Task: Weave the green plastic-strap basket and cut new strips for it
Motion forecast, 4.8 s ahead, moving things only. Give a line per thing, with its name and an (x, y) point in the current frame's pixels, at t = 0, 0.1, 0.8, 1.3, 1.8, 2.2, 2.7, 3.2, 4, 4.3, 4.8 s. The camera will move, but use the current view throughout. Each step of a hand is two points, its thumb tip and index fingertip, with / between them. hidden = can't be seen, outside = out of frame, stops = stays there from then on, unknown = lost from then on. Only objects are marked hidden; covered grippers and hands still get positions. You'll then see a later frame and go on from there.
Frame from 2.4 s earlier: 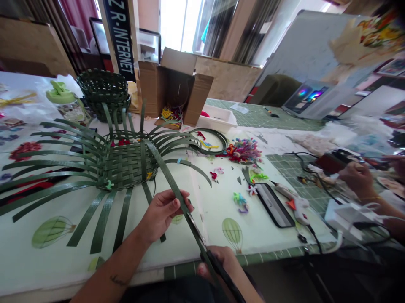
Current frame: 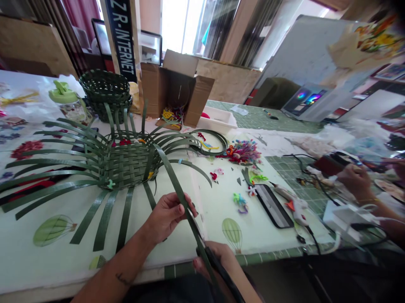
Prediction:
long green plastic strap: (185, 205) (185, 204) (190, 205) (192, 207) (184, 207) (186, 210) (190, 213) stops
left hand: (186, 207)/(189, 201) (187, 208)/(191, 202) (196, 218)/(199, 210) (200, 223)/(203, 215) (187, 212)/(189, 204) (189, 215)/(192, 207) (197, 225)/(200, 216) (198, 223)/(201, 213) (191, 218)/(195, 208) (192, 217)/(195, 206) (196, 223)/(198, 212)
right hand: (189, 259)/(209, 266) (188, 254)/(205, 262) (189, 256)/(210, 266) (189, 252)/(208, 263) (197, 278)/(218, 278) (191, 264)/(208, 268) (194, 261)/(209, 267) (196, 265)/(216, 272) (195, 270)/(214, 272) (195, 270)/(213, 275) (192, 262)/(209, 268)

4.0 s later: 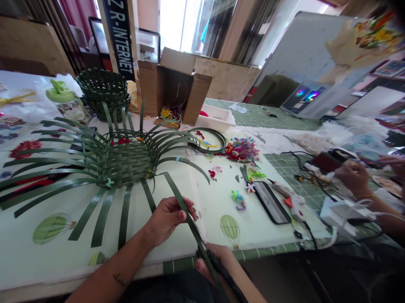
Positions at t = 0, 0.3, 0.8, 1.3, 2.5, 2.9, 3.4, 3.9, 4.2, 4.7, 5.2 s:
black-handled scissors: (208, 253) (209, 254) (207, 249) (205, 245) (203, 246) (205, 245) (204, 244) (203, 243) (204, 247) (210, 252) (206, 240)
left hand: (187, 214)/(191, 204) (188, 213)/(192, 202) (192, 218)/(195, 208) (195, 225)/(198, 213) (181, 208)/(186, 196) (189, 214)/(193, 203) (193, 220)/(196, 209) (182, 201)/(190, 192) (178, 197)/(186, 191) (187, 204)/(189, 201) (179, 198)/(181, 192)
right hand: (192, 264)/(211, 267) (192, 264)/(210, 269) (188, 257)/(206, 262) (188, 252)/(205, 257) (186, 256)/(207, 261) (188, 252)/(203, 258) (186, 252)/(203, 256) (185, 253)/(206, 258) (186, 257)/(206, 261) (201, 263)/(217, 270) (192, 252)/(212, 253)

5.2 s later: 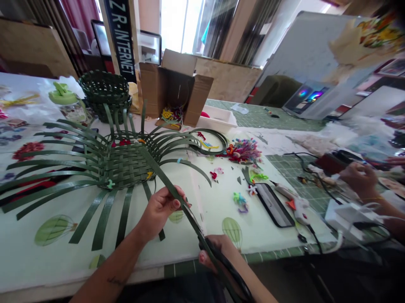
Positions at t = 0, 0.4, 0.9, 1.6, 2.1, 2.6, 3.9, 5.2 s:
black-handled scissors: (208, 244) (204, 240) (203, 239) (205, 244) (204, 242) (204, 247) (201, 251) (202, 250)
long green plastic strap: (185, 207) (185, 209) (184, 209) (186, 212) (187, 212) (185, 213) (182, 216) (177, 213)
left hand: (180, 200)/(183, 194) (184, 204)/(185, 199) (183, 206)/(185, 200) (187, 210)/(190, 204) (188, 213)/(193, 205) (186, 211)/(188, 198) (183, 219)/(185, 195) (171, 202)/(173, 191)
right hand: (194, 256)/(214, 257) (192, 250)/(207, 253) (186, 243)/(206, 251) (189, 248)/(207, 259) (186, 242)/(203, 253) (185, 254)/(208, 259) (183, 260)/(204, 264) (186, 264)/(208, 264)

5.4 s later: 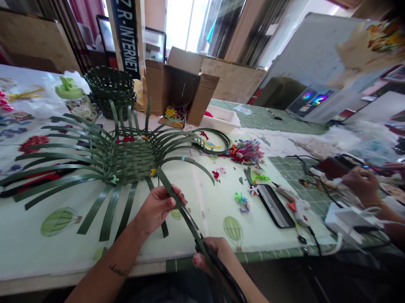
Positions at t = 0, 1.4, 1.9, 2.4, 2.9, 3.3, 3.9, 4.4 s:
black-handled scissors: (204, 245) (200, 236) (198, 234) (198, 232) (199, 241) (198, 235) stops
long green plastic strap: (182, 208) (184, 212) (184, 213) (186, 212) (181, 213) (183, 215) (186, 217) (188, 219)
left hand: (176, 201)/(179, 192) (181, 203)/(185, 196) (182, 205)/(185, 198) (185, 207)/(188, 196) (174, 199)/(177, 189) (178, 201)/(181, 193) (183, 207)/(185, 198) (186, 208)/(189, 200)
right hand: (188, 260)/(211, 260) (184, 241)/(201, 252) (180, 243)/(200, 248) (181, 236)/(201, 244) (183, 255)/(205, 256) (183, 245)/(200, 252) (182, 243)/(201, 249) (180, 240)/(199, 246)

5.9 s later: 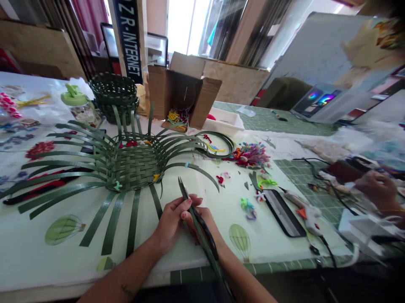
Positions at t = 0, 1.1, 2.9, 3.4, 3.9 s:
black-handled scissors: (199, 219) (194, 215) (238, 203) stops
long green plastic strap: (195, 221) (188, 227) (148, 224) (66, 238) (161, 58)
left hand: (191, 199)/(197, 196) (180, 193)/(181, 195) (133, 171)/(141, 176) outside unknown
right hand: (178, 215)/(192, 226) (186, 223)/(192, 227) unknown

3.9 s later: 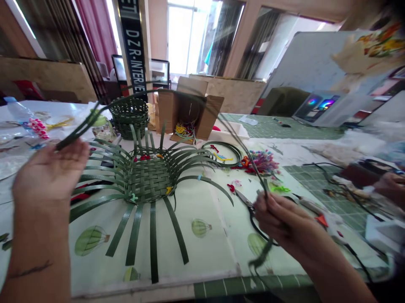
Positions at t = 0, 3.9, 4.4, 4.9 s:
long green plastic strap: (180, 91) (111, 183) (108, 183) (91, 174)

